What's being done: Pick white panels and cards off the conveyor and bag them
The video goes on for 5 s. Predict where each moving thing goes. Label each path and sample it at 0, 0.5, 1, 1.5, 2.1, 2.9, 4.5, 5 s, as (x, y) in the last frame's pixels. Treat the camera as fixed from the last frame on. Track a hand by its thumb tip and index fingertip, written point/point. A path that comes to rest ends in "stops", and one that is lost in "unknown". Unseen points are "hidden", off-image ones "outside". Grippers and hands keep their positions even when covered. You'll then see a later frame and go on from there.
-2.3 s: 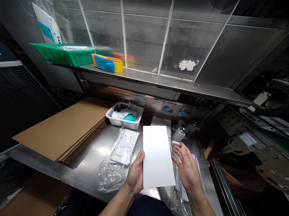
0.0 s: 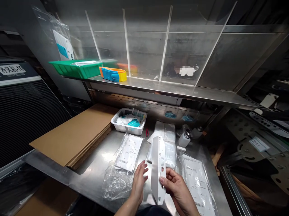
white plastic panel: (158, 170) (156, 173) (156, 172) (153, 154) (136, 161) (158, 165) (130, 150) (129, 149)
clear plastic bag: hidden hidden hidden hidden (161, 152) (168, 154) (124, 167) (125, 165)
left hand: (143, 164)/(145, 161) (152, 165)/(147, 153) (161, 178)/(148, 150) (153, 161)/(146, 143) (127, 148)/(139, 151) (156, 162)/(156, 158) (137, 157)/(132, 146) unknown
right hand: (160, 177)/(160, 176) (159, 183)/(158, 180) (154, 166)/(151, 157) (159, 172)/(163, 155) (166, 164)/(163, 164) (176, 139)/(174, 144) unknown

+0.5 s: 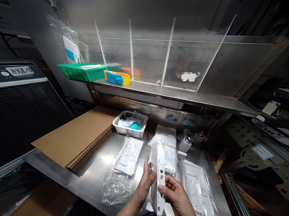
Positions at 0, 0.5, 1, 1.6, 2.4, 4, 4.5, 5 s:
white plastic panel: (158, 177) (158, 176) (155, 158) (138, 164) (160, 169) (132, 152) stops
clear plastic bag: hidden hidden hidden (162, 156) (169, 158) (125, 169) (126, 168) (126, 167)
left hand: (153, 169)/(149, 157) (163, 183)/(150, 154) (154, 165)/(148, 147) (128, 151)/(141, 154) (157, 166)/(157, 162) (138, 160)/(133, 148) unknown
right hand: (160, 188)/(159, 185) (156, 170)/(152, 161) (160, 176)/(165, 160) (167, 169)/(163, 169) (178, 143)/(176, 149) unknown

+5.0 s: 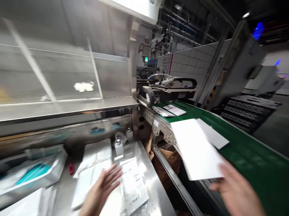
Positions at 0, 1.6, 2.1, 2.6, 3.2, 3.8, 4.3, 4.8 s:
white plastic panel: (197, 149) (80, 189) (85, 189) (68, 207) outside (49, 215) outside outside
left hand: (102, 168)/(113, 164) outside/(80, 186) outside/(80, 191) outside/(68, 205) outside/(69, 195) outside/(42, 202) outside/(33, 206) outside/(35, 204)

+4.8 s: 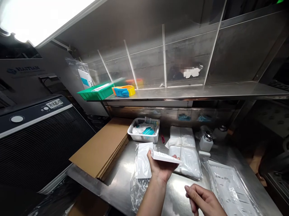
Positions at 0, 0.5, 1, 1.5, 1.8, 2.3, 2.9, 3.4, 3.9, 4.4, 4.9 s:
white plastic panel: (165, 158) (155, 155) (164, 184) (176, 180) (183, 175) (185, 166) (226, 191) (229, 193) stops
white plastic panel: outside outside outside outside outside outside outside hidden hidden (189, 192) (184, 180)
clear plastic bag: hidden hidden (183, 159) (185, 164) (185, 163) (185, 163) (231, 204) (236, 206) stops
left hand: (151, 149)/(164, 149) (146, 153)/(155, 143) (155, 171)/(165, 173) (175, 172)/(180, 178) (184, 175)/(185, 175) (173, 154)/(188, 158) outside/(227, 204) unknown

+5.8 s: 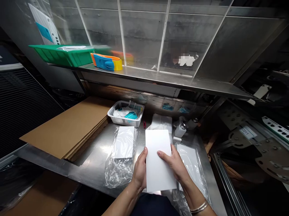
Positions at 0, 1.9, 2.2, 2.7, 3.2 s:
white plastic panel: (159, 160) (167, 150) (154, 160) (155, 160) (162, 169)
left hand: (147, 148)/(155, 145) (160, 158)/(159, 148) (151, 153)/(158, 156) (156, 156)/(148, 141) (164, 167)/(152, 142)
right hand: (160, 150)/(162, 143) (175, 154)/(164, 151) (161, 165)/(160, 159) (160, 167)/(159, 165) (159, 150)/(161, 148)

